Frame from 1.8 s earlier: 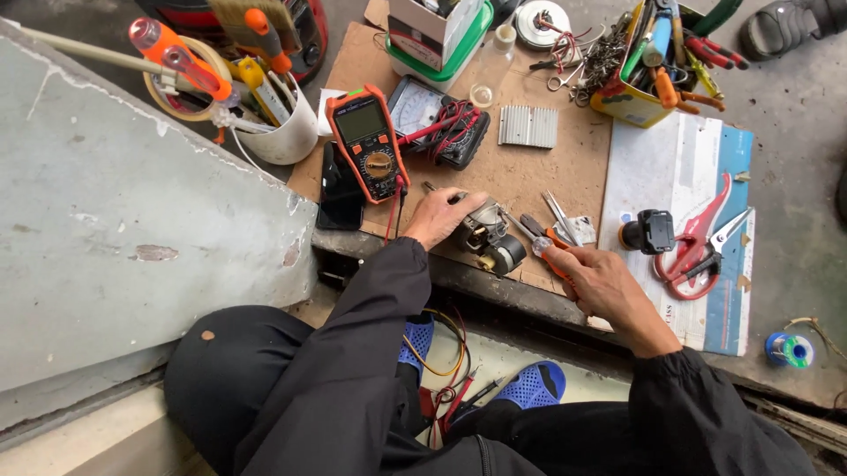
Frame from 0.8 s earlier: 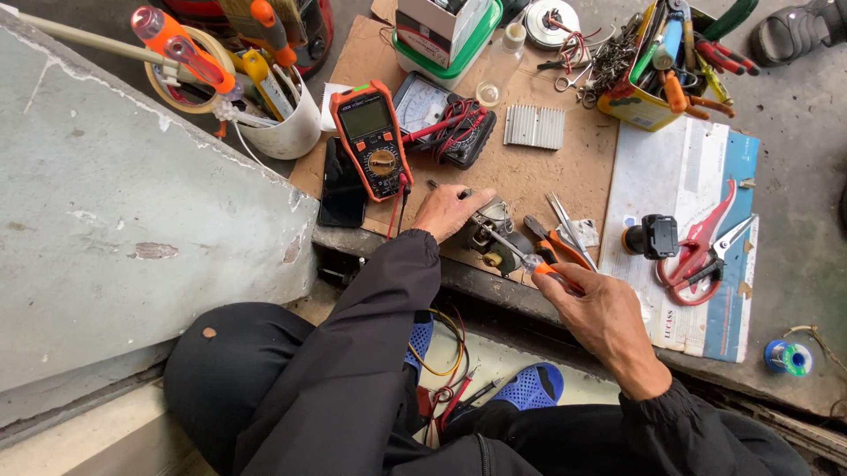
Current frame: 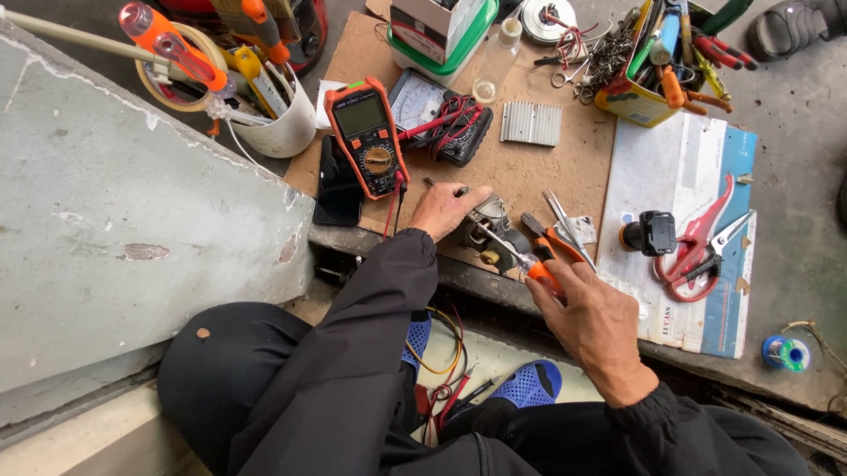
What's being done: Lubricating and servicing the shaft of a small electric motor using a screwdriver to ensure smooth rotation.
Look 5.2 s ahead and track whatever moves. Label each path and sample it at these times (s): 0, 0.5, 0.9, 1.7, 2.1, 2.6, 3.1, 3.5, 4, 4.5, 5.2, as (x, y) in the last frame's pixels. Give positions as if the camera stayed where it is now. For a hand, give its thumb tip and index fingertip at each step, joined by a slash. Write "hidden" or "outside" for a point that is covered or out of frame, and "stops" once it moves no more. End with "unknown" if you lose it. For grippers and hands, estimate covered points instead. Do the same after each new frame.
small grey electric motor: (487, 225) (485, 222) (495, 219) (484, 239) (485, 240) (482, 239) (480, 236) (480, 236) (479, 238) (477, 236) (468, 238)
orange-handled screwdriver: (528, 263) (524, 259) (555, 269) (531, 303) (533, 306) (537, 304) (538, 304) (536, 305) (534, 302) (527, 313) (499, 301)
left hand: (489, 195)/(475, 206) (488, 192)/(476, 203) (490, 202)/(458, 198) (468, 223)/(459, 204) (446, 237)/(455, 208) (441, 250)/(456, 210) (441, 253)/(455, 210) (442, 255)/(455, 213) (443, 258)/(452, 213) (445, 263)/(448, 212) (488, 290)/(434, 209)
right hand: (532, 284)/(545, 266) (524, 279)/(540, 266) (598, 280)/(606, 274) (589, 315)/(569, 323) (582, 321)/(579, 313) (590, 315)/(575, 319) (581, 318)/(577, 312) (568, 324)/(575, 313) (580, 311)/(574, 313) (545, 328)/(546, 359) (498, 324)/(516, 307)

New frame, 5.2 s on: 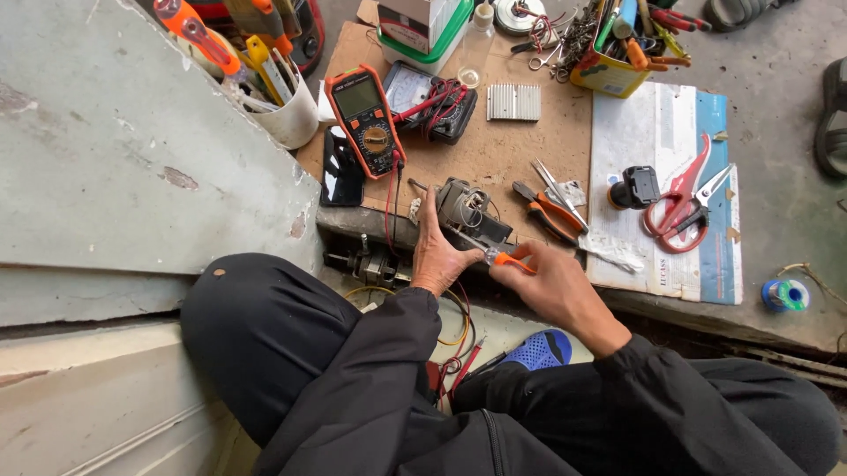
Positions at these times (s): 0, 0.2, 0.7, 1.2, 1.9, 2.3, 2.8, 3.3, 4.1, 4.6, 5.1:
right hand: (493, 274)/(510, 263) (509, 272)/(521, 260) (504, 273)/(509, 253) (496, 268)/(507, 268) (510, 268)/(509, 247) (503, 276)/(501, 257) (490, 275)/(510, 260) (499, 281)/(504, 253) (496, 273)/(506, 250) stops

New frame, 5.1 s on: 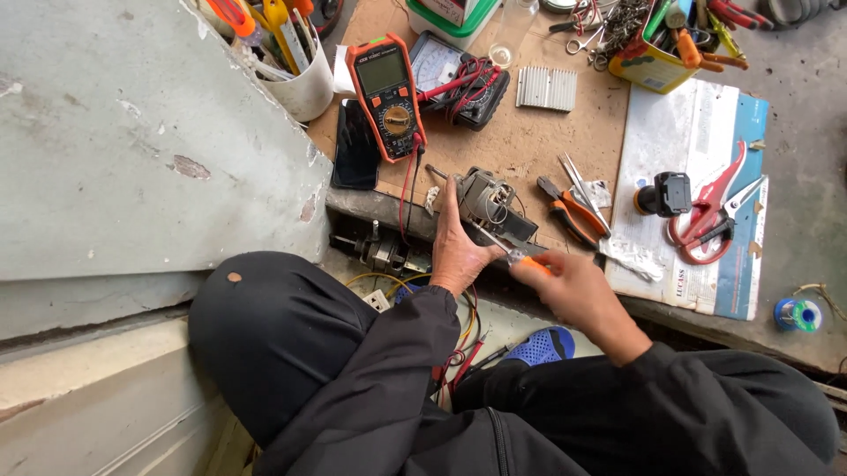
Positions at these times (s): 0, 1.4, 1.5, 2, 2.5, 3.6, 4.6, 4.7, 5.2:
small grey electric motor: (483, 198) (488, 190) (488, 190) (486, 190) (487, 192) (491, 194) (514, 167) (523, 171) (540, 157)
orange-handled screwdriver: (516, 258) (521, 247) (520, 247) (519, 246) (533, 246) (590, 248) (602, 219) (618, 202) (634, 187)
left hand: (509, 248)/(450, 176) (521, 242)/(456, 171) (520, 242)/(455, 172) (516, 242)/(453, 170) (486, 235)/(442, 193) (441, 166)/(436, 172) (576, 153)/(568, 147) (584, 160)/(576, 154) (531, 116)/(514, 95)
right hand: (516, 269)/(531, 268) (522, 260)/(531, 260) (521, 259)/(530, 261) (518, 252)/(523, 266) (531, 257)/(536, 267) (595, 254)/(596, 275) (597, 224)/(597, 238) (614, 210)/(620, 215) (560, 224)/(582, 186)

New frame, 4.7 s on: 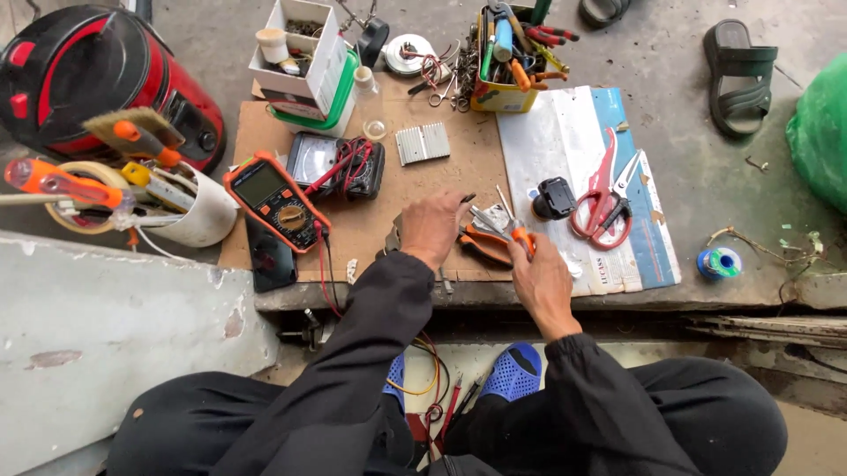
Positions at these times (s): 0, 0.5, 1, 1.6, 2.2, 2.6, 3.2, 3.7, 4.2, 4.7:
small grey electric motor: (421, 235) (430, 219) (425, 221) (433, 295) (423, 324) (432, 385) (431, 412) (438, 396) (467, 381) (457, 369)
orange-handled screwdriver: (517, 230) (528, 215) stops
orange and black cutting pliers: (482, 243) (475, 237) (506, 281) (557, 265) (564, 272) (578, 315) (526, 310) (476, 248) (391, 288) (391, 288)
left hand: (470, 206)/(463, 202) (403, 190)/(387, 173) (447, 245)/(404, 206) (461, 323)/(427, 289) (441, 341)/(414, 310) (386, 366)/(488, 381) (405, 423)/(498, 413) (397, 388)/(462, 358) (482, 423)/(462, 350) (478, 415)/(442, 329)
right hand: (511, 243)/(525, 240) (482, 263)/(486, 224) (500, 270)/(501, 284) (541, 283)/(544, 275) (536, 283)/(532, 293) (535, 339)/(531, 317) (511, 338)/(507, 310) (481, 268)/(488, 238) (512, 315)/(507, 330) (523, 335)/(519, 334)

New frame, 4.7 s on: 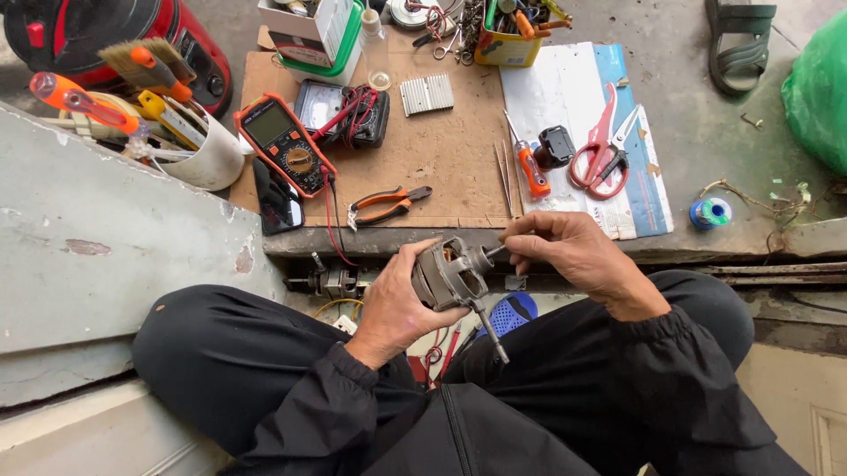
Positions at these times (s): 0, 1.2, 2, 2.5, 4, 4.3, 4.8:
left hand: (468, 316)/(436, 244) (439, 298)/(430, 245) (438, 301)/(431, 249) (439, 304)/(431, 249) (442, 309)/(428, 249) stops
right hand: (510, 240)/(506, 242) (509, 251)/(506, 262) (499, 246)/(513, 282) (501, 261)/(504, 265) (508, 234)/(506, 261) (499, 249)/(500, 267) (491, 251)/(501, 274)

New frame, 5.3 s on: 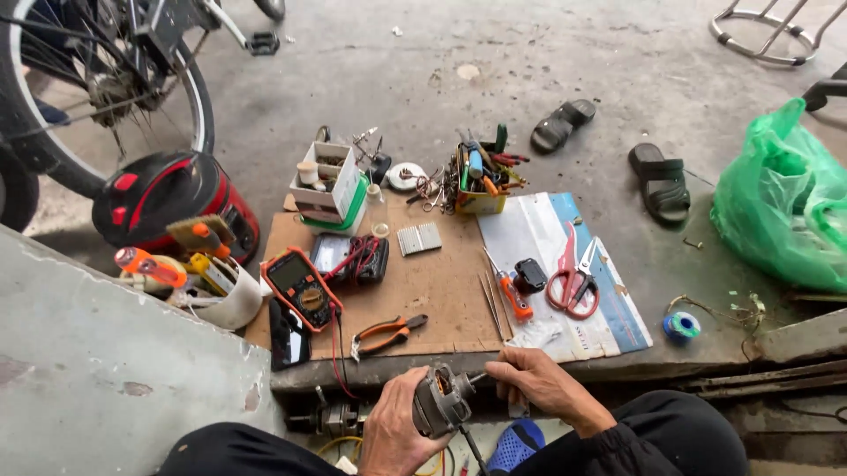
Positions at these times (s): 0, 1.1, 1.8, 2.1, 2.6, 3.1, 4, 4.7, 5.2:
small grey electric motor: (439, 401) (408, 311) (467, 259) (469, 280) (464, 275) (467, 279) (462, 298) (546, 299) (536, 301)
left hand: (448, 433)/(428, 370) (439, 349)/(384, 282) (453, 384)/(460, 366) (443, 383)/(444, 360) (444, 391)/(439, 370) (401, 306)/(392, 284) (480, 327)/(443, 277) (526, 332)/(531, 264) (515, 327)/(519, 263)
right hand: (490, 365)/(498, 384) (413, 243)/(454, 272) (486, 211)/(507, 228) (477, 222)/(503, 246) (470, 218)/(485, 241) (474, 226)/(491, 249) (490, 252)/(519, 280) (631, 286)/(625, 324) (612, 312)/(604, 298)

